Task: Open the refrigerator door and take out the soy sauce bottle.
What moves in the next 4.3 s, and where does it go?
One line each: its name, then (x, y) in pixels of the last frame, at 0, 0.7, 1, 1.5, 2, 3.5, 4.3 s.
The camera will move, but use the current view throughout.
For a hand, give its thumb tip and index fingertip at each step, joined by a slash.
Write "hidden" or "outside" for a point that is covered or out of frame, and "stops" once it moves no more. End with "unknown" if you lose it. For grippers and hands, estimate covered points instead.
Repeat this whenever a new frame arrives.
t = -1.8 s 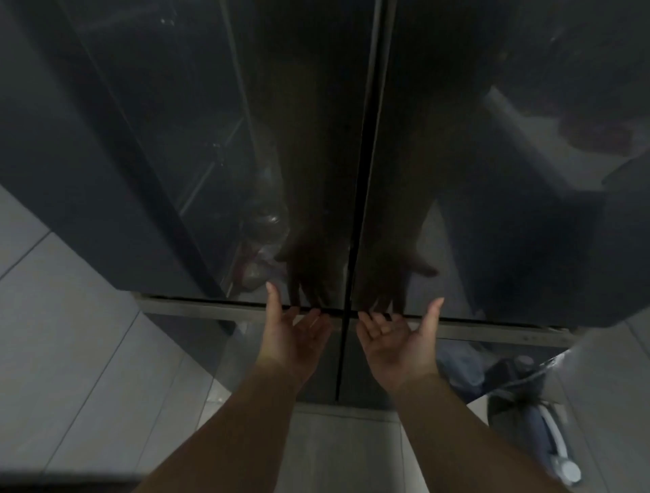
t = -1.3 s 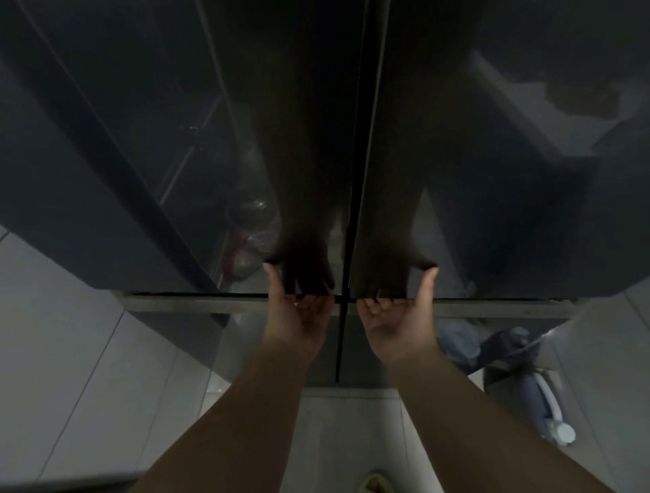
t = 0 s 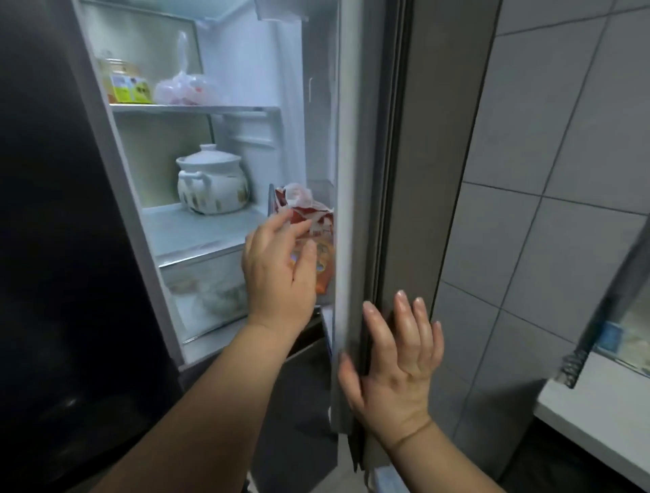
right upper refrigerator door: (391, 203) (437, 131) (440, 127) (444, 136) (413, 164) hidden hidden
left upper refrigerator door: (61, 244) (61, 244) (61, 244) (61, 244) (61, 244) outside hidden
left hand: (310, 239)/(308, 217) (409, 232)/(411, 197) (441, 227)/(439, 193) (456, 222)/(453, 187) (279, 259)/(279, 218) (143, 335)/(133, 300) outside
right hand: (347, 344)/(373, 296) (428, 261)/(435, 204) (458, 245)/(466, 202) (467, 230)/(478, 195) (303, 297)/(306, 245) (132, 397)/(147, 303) (34, 413)/(32, 338)

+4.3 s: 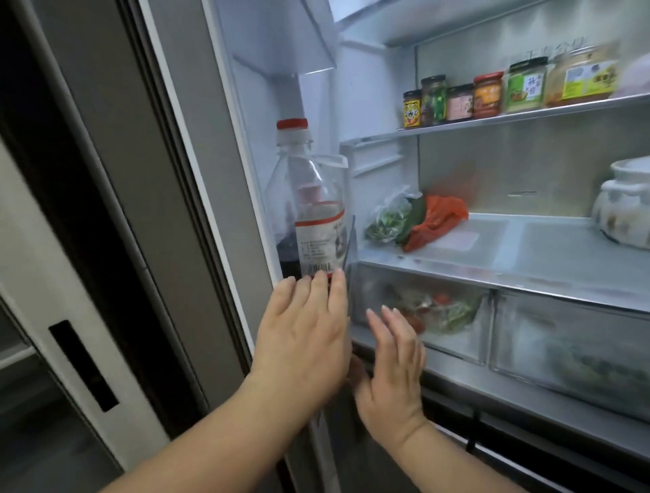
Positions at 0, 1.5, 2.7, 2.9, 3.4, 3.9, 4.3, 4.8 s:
left upper refrigerator door: (234, 193) (170, 151) (170, 151) (170, 151) (170, 151) (228, 196) (219, 196) (286, 190)
large soy sauce bottle: (310, 219) (233, 234) (313, 163) (386, 220) (477, 350) (515, 367) (520, 392) (522, 403)
red bottle cap: (292, 124) (199, 138) (272, 2) (373, 80) (495, 244) (540, 262) (532, 289) (551, 296)
left hand: (332, 324)/(322, 279) (260, 249)/(190, 181) (339, 198)/(257, 92) (414, 256)/(345, 151) (384, 310)/(401, 238) (344, 308)/(354, 276) (317, 301)/(313, 284) (447, 303)/(466, 249)
right hand: (350, 352)/(370, 306) (181, 163)/(204, 150) (214, 78)/outside (326, 112)/(358, 73) (451, 262)/(479, 241) (494, 282)/(524, 255) (488, 314)/(513, 287) (501, 313)/(536, 288)

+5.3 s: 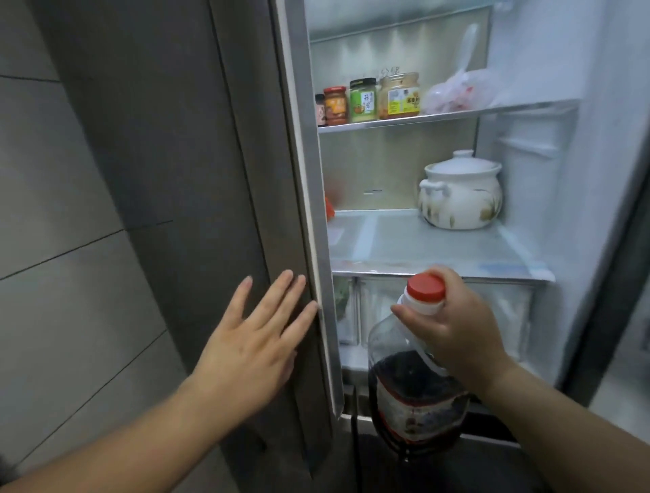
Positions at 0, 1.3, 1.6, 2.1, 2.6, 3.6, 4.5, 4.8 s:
right upper refrigerator door: (625, 391) (625, 391) (625, 391) (625, 391) outside (623, 280) (477, 300) (470, 302)
left upper refrigerator door: (213, 193) outside stops
large soy sauce bottle: (418, 378) (421, 382) (485, 465) outside hidden outside (301, 417) (316, 420)
red bottle cap: (426, 288) (464, 293) (560, 339) outside hidden outside (311, 356) (329, 366)
left hand: (291, 346)/(305, 298) (418, 355)/(431, 272) (553, 480)/(569, 363) unknown
right hand: (387, 307)/(415, 281) (418, 297)/(466, 273) (489, 343)/(555, 317) unknown

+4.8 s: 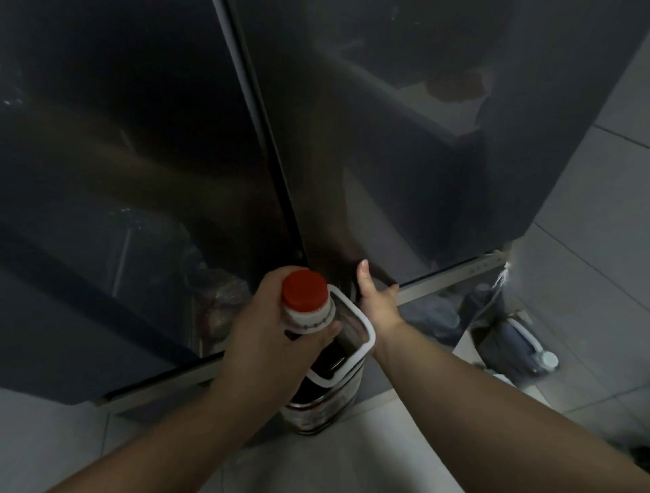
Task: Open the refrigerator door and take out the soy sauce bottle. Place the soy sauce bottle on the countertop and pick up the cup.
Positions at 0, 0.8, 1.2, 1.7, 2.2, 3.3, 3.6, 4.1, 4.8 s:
right upper refrigerator door: (427, 132) (485, 131) (485, 131) hidden hidden hidden hidden hidden hidden
large soy sauce bottle: (325, 371) (610, 479) hidden hidden hidden hidden hidden hidden hidden
red bottle cap: (305, 291) outside hidden hidden hidden hidden hidden hidden hidden
left hand: (343, 330)/(321, 283) outside unknown
right hand: (362, 265)/(392, 284) (584, 457)/(615, 325) unknown

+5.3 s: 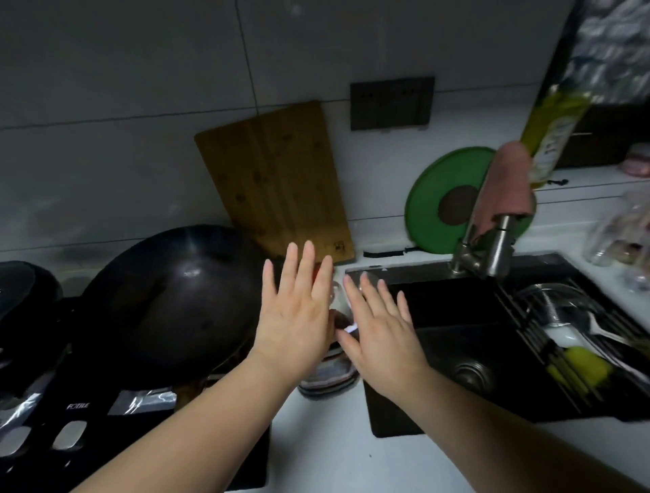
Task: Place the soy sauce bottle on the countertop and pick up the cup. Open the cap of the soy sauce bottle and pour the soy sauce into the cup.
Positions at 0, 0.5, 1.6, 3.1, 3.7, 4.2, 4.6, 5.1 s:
red bottle cap: (319, 272) (319, 272) (319, 272) (319, 272) (319, 272) (319, 272) (319, 272) (306, 274)
clear glass mug: (640, 262) (640, 262) outside (469, 365) (325, 436) (322, 437) (328, 443) (328, 443)
left hand: (339, 304)/(330, 251) (528, 336)/(539, 273) outside (448, 370)/(442, 370) (287, 466)/(289, 457) (278, 471)/(286, 450) (330, 396)/(310, 336) (328, 292)/(317, 283)
right hand: (335, 321)/(349, 265) (560, 327)/(586, 277) outside (457, 406)/(465, 342) (298, 484)/(329, 407) outside/(325, 412) (364, 346)/(362, 309) (282, 275)/(326, 282)

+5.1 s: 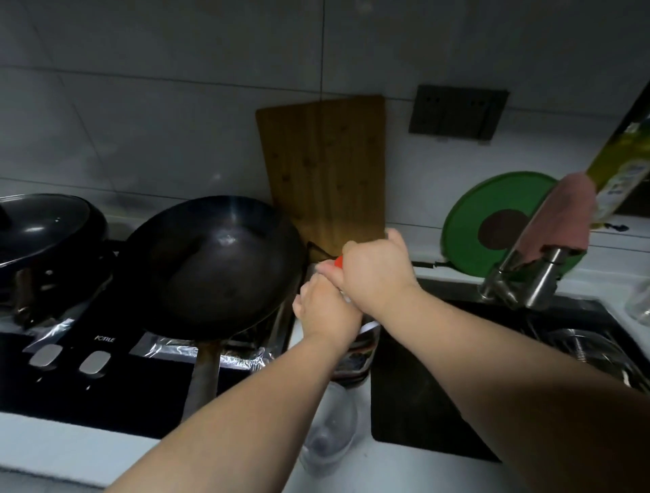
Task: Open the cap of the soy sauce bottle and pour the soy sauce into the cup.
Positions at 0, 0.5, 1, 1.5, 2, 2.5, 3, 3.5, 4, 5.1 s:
large soy sauce bottle: (353, 341) (353, 336) (356, 337) (355, 340) (356, 339) (357, 337) (360, 336) (353, 334) (355, 335) (375, 327)
red bottle cap: (342, 262) (343, 269) (341, 269) (339, 268) (339, 268) (339, 268) (341, 271) (411, 350) (369, 462) (398, 472)
left hand: (359, 285)/(348, 275) (373, 288)/(347, 273) (371, 289)/(345, 270) (363, 292)/(344, 275) (367, 293)/(344, 274) (366, 293)/(343, 273) (370, 292)/(346, 275) (368, 291)/(343, 271) (375, 288)/(349, 266) (400, 306)/(330, 208)
right hand: (320, 259)/(360, 274) (337, 271)/(335, 264) (335, 277)/(332, 259) (321, 266)/(343, 258) (326, 262)/(342, 260) (318, 264)/(343, 258) (331, 267)/(339, 263) (396, 371)/(415, 356) outside/(362, 472) (386, 387)/(435, 315)

